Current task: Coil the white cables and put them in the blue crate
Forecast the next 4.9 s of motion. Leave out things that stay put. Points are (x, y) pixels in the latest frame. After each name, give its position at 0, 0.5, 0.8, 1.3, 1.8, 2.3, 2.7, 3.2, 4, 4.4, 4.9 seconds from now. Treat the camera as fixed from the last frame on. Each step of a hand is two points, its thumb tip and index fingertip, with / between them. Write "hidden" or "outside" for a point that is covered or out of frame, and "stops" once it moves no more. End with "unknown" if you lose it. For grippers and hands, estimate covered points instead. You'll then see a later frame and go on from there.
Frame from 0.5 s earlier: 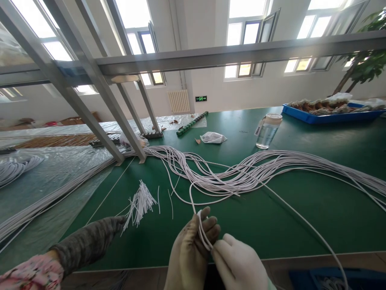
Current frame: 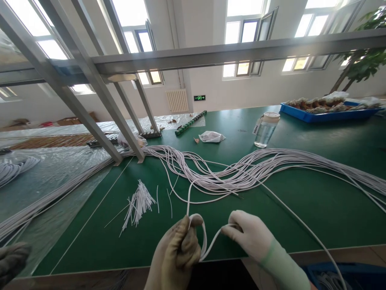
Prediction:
white cable: (199, 234) (205, 223) (204, 223) (200, 229) (205, 232) (204, 221) (201, 224) (199, 223) (193, 225) (194, 229) (204, 226)
left hand: (190, 218)/(200, 224) (207, 224)/(207, 219) (209, 219)/(212, 213) (198, 215)/(204, 213) (207, 223)/(207, 225) (204, 211)/(211, 213) (201, 212)/(208, 213) (199, 213)/(205, 210) (193, 216)/(193, 209) (194, 217)/(198, 213) (206, 219)/(214, 225)
right hand: (223, 227)/(232, 234) (214, 229)/(215, 244) (213, 237)/(213, 247) (213, 251)/(216, 266) (220, 206)/(229, 216) (213, 232)/(215, 247) (218, 220)/(220, 236) (210, 237)/(211, 251) (209, 242)/(211, 255) (216, 226)/(220, 232) (214, 215)/(218, 218)

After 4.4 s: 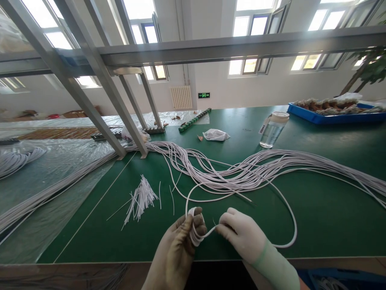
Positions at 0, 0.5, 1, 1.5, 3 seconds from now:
white cable: (196, 227) (207, 224) (206, 220) (194, 226) (194, 225)
left hand: (197, 215)/(202, 211) (209, 218)/(217, 224) (211, 221)/(210, 216) (194, 217)/(198, 211) (188, 211)/(195, 211)
right hand: (219, 225)/(222, 232) (217, 214)/(221, 218) (214, 219)/(214, 225) (212, 247)/(213, 263) (217, 229)/(219, 238)

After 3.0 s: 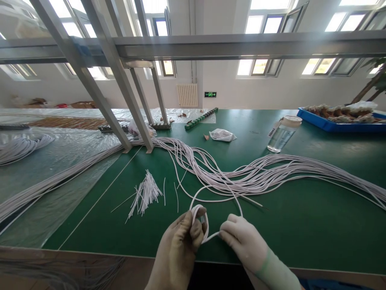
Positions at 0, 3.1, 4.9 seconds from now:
white cable: (200, 224) (198, 215) (208, 223)
left hand: (195, 210)/(202, 211) (193, 212)/(192, 197) unknown
right hand: (221, 230)/(223, 239) (252, 224)/(242, 209) (217, 240)/(218, 251)

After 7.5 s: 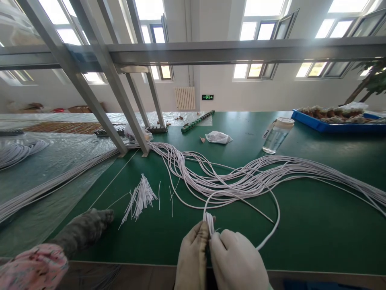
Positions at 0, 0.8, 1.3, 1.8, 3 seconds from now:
white cable: (209, 226) (199, 230) (207, 233) (190, 225) (189, 228)
left hand: (207, 220)/(211, 226) (199, 224)/(202, 225) (208, 223)/(210, 229) (185, 218)/(193, 216) (182, 211)/(184, 224)
right hand: (217, 244)/(211, 250) (216, 238)/(221, 250) (211, 215)/(215, 225) (208, 258)/(208, 271) (210, 245)/(211, 257)

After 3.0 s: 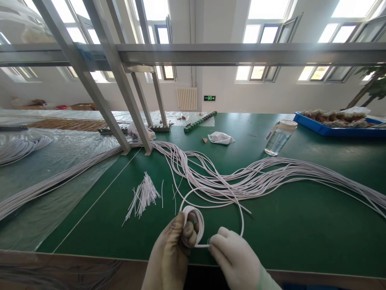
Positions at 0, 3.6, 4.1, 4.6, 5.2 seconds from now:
white cable: (193, 226) (210, 224) (216, 233) (217, 237) (213, 257)
left hand: (187, 209)/(188, 221) (204, 224)/(206, 217) unknown
right hand: (213, 243)/(214, 255) (217, 225)/(213, 225) (226, 241)/(224, 228) (229, 232)/(221, 228) (217, 246)/(212, 249)

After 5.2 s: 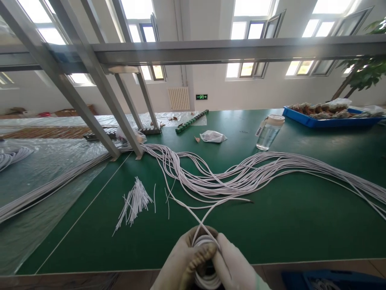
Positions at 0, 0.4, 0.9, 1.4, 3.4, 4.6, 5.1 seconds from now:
white cable: (206, 259) (204, 249) (200, 247) (198, 252) (140, 261) (196, 259) (190, 253)
white twist tie: hidden hidden hidden hidden (180, 185) (200, 243) (190, 255)
right hand: (212, 247)/(208, 250) (206, 250)/(202, 243) (213, 244)/(207, 249) (206, 248)/(199, 247) (180, 187)/(177, 189) (206, 228)/(204, 232) (197, 277)/(191, 240)

